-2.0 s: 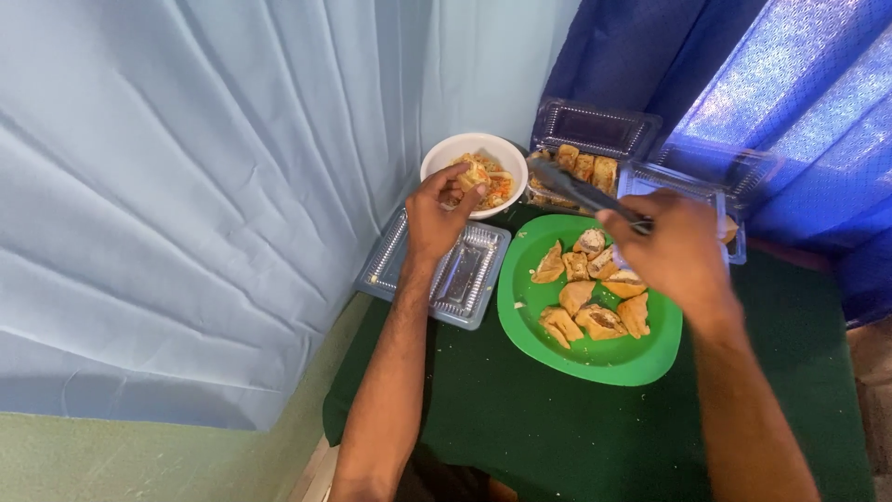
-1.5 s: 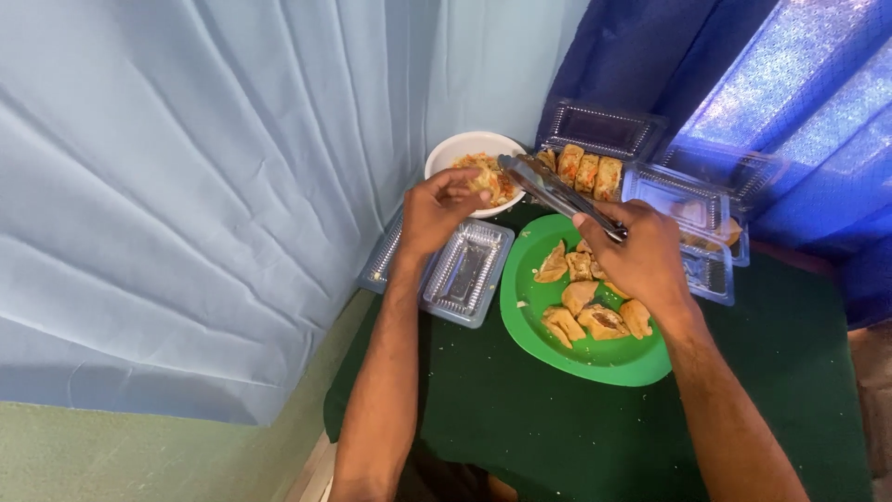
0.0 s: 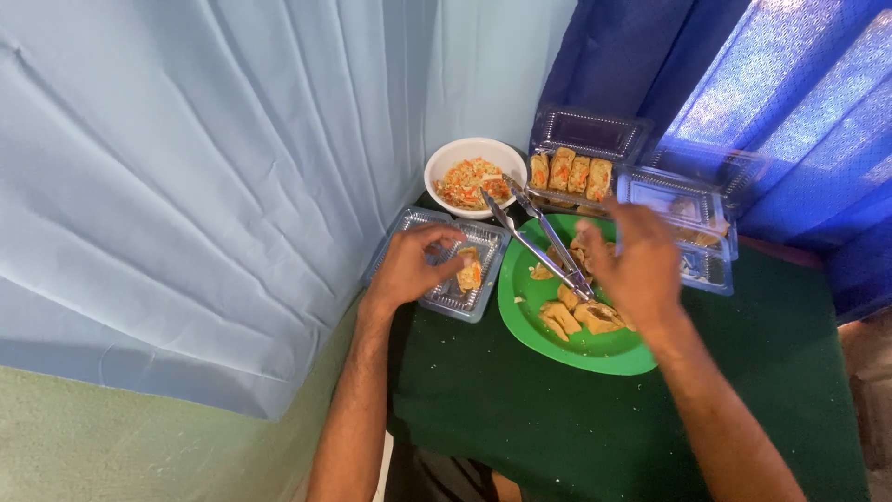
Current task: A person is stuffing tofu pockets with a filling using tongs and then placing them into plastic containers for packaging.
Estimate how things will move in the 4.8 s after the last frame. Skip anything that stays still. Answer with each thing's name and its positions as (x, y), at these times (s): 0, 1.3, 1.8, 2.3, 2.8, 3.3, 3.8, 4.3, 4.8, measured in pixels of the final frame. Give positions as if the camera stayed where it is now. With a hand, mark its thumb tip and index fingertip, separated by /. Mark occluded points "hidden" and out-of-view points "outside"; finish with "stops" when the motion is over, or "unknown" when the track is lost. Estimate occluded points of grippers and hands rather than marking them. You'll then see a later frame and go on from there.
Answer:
clear plastic clamshell container: (677, 230) (668, 222) (666, 206) (608, 136) (496, 126) (498, 124) (622, 142) (700, 193) (697, 194)
left hand: (467, 263)/(465, 237) (626, 234)/(629, 214) (599, 196)/(609, 186) (529, 141)/(539, 125) (439, 172)/(442, 164) (448, 182)/(451, 176) (454, 192)/(453, 184) (459, 199)/(458, 191) (459, 197)/(457, 191)
right hand: (582, 223)/(596, 206) (698, 237)/(722, 224) (710, 201)/(727, 197) (637, 161)/(651, 161) (523, 145)/(535, 147) (535, 143)/(547, 145) (681, 158)/(675, 171) (762, 188)/(751, 206) (741, 191)/(756, 197)

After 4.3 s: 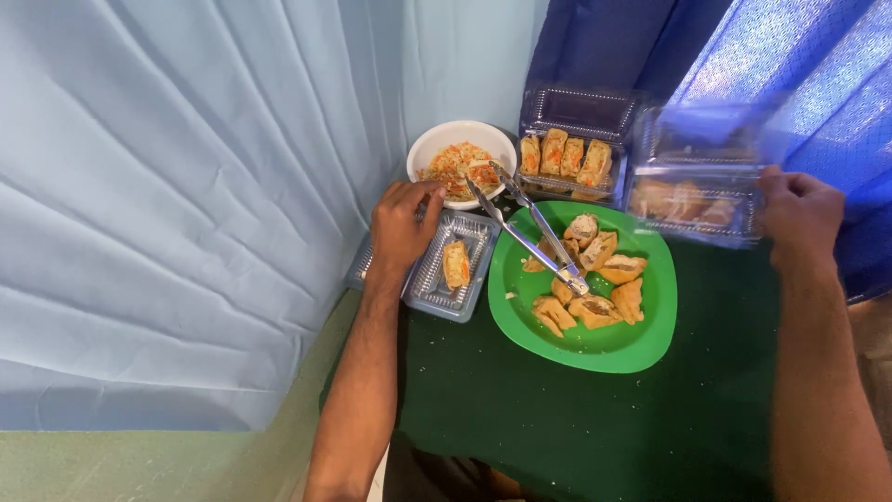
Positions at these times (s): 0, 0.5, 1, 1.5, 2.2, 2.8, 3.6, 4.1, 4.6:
metal tongs: (530, 233) (530, 233) (530, 233) (530, 233) (521, 218) (541, 177) (530, 164) (523, 170) (518, 158)
stuffed tofu pocket: (456, 264) (456, 264) (456, 264) (456, 264) (457, 262) (432, 201) (419, 173) stops
clear plastic clamshell container: (701, 174) (698, 175) (716, 183) stops
left hand: (441, 193)/(440, 184) (440, 192)/(438, 185) (436, 191)/(435, 185) (437, 200)/(415, 221) (440, 284)/(474, 245) (447, 224)/(432, 187) (435, 183)/(408, 160) stops
right hand: (769, 167)/(757, 187) (746, 169)/(762, 175) (761, 183)/(787, 186) (744, 165)/(795, 147) (529, 260)/(551, 218) (558, 202)/(563, 171) (554, 183)/(550, 168) (544, 184)/(539, 163) (537, 173)/(544, 156)

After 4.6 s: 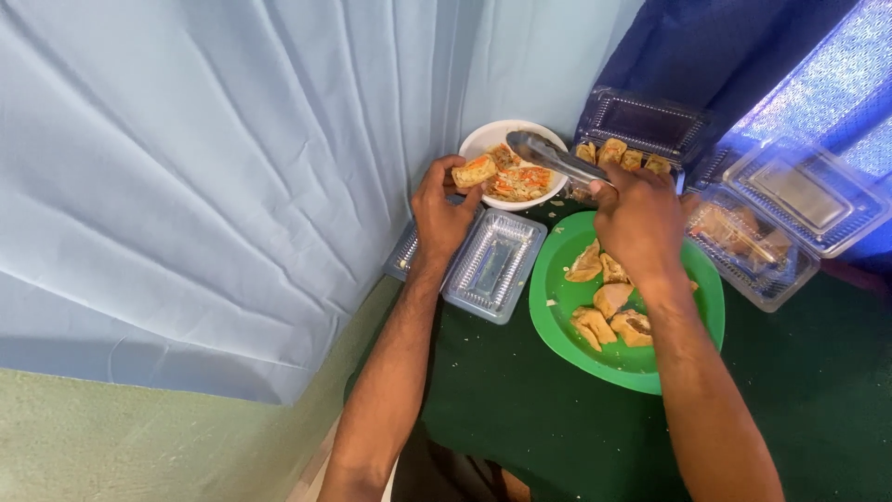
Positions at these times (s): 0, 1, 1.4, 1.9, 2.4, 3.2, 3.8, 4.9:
metal tongs: (576, 167) (553, 181) (549, 179) (575, 187) (573, 178) (556, 176) (553, 175) (579, 203)
right hand: (594, 184)/(602, 168) (570, 200)/(584, 171) (568, 196)/(581, 172) (586, 204)/(598, 179) (574, 191)/(587, 169) (581, 193)/(587, 174) (577, 194)/(587, 166) (590, 235)/(619, 206)

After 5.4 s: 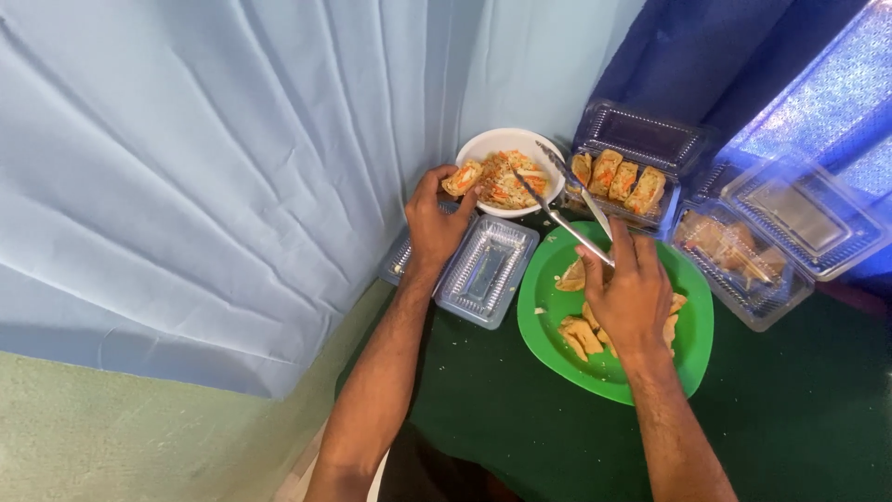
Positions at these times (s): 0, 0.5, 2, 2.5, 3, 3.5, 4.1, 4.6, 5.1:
metal tongs: (580, 212) (580, 231) (578, 230) (578, 230) (579, 229) (568, 211) (543, 169) (562, 159) (549, 168)
left hand: (479, 187)/(456, 168) (482, 189)/(458, 168) (478, 189)/(468, 165) (476, 190)/(468, 168) (479, 192)/(471, 169) (473, 191)/(451, 159) (474, 187)/(443, 156) stops
right hand: (580, 250)/(613, 222) (585, 254)/(608, 232) (584, 259)/(605, 237) (586, 258)/(605, 237) (588, 254)/(606, 235) (586, 240)/(602, 222) (564, 178)/(566, 160) (577, 174)/(596, 178) (555, 183)/(568, 166)

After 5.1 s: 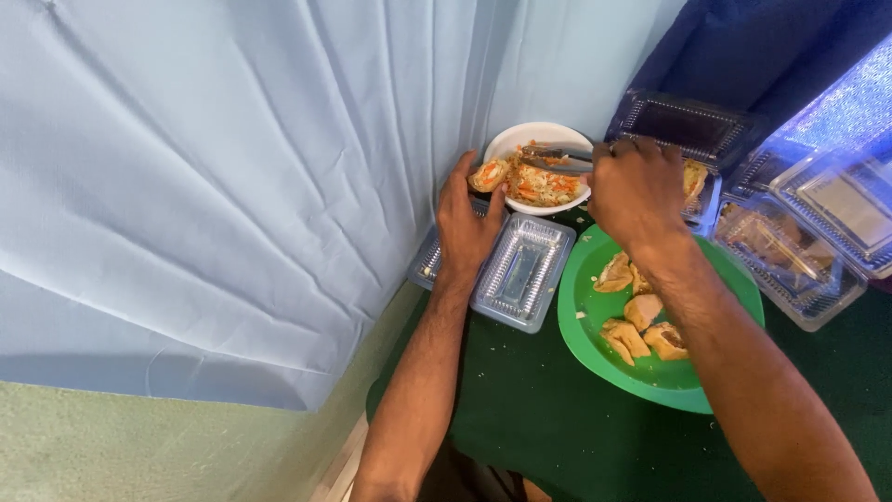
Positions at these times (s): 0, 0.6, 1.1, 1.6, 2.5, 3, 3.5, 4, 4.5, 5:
metal tongs: (583, 162) (578, 169) (590, 188) (570, 203) (575, 204) (610, 192) (583, 187) (584, 180) (565, 176) (592, 164)
left hand: (504, 183)/(472, 151) (504, 185)/(473, 154) (504, 186)/(482, 159) (499, 190)/(481, 162) (502, 189)/(483, 163) (504, 184)/(497, 162) (501, 180)/(497, 158) (498, 177)/(477, 144) (502, 179)/(476, 144) (501, 178)/(469, 143)
right hand: (590, 178)/(603, 159) (600, 183)/(611, 165) (619, 206)/(627, 193) (601, 224)/(611, 205) (602, 222)/(611, 200) (629, 217)/(651, 196) (585, 207)/(609, 180) (600, 188)/(599, 174) (574, 197)/(581, 167) (602, 190)/(617, 187)

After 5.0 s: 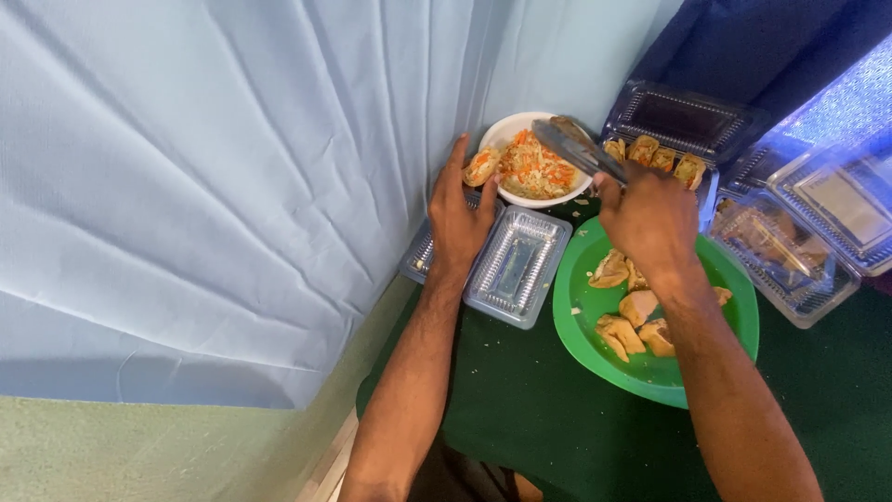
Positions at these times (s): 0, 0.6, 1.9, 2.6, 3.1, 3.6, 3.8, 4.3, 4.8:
metal tongs: (591, 158) (590, 182) (586, 183) (617, 164) (620, 164) (605, 186) (609, 214) (615, 236) (620, 237)
stuffed tofu pocket: (481, 166) (480, 165) (492, 172) (501, 169) (498, 169) (497, 171) (499, 170) (509, 179) (511, 178)
left hand: (498, 171)/(465, 134) (496, 171)/(461, 135) (500, 185)/(484, 149) (503, 182)/(499, 161) (506, 184)/(494, 167) (507, 178)/(497, 164) (508, 177)/(498, 162) (520, 183)/(511, 167) (521, 187)/(512, 166)
right hand: (601, 185)/(616, 182) (594, 202)/(622, 179) (618, 208)/(625, 173) (638, 196)/(661, 155) (643, 197)/(663, 151) (614, 221)/(641, 199) (616, 252)/(648, 230) (617, 268)/(653, 248) (619, 268)/(654, 248)

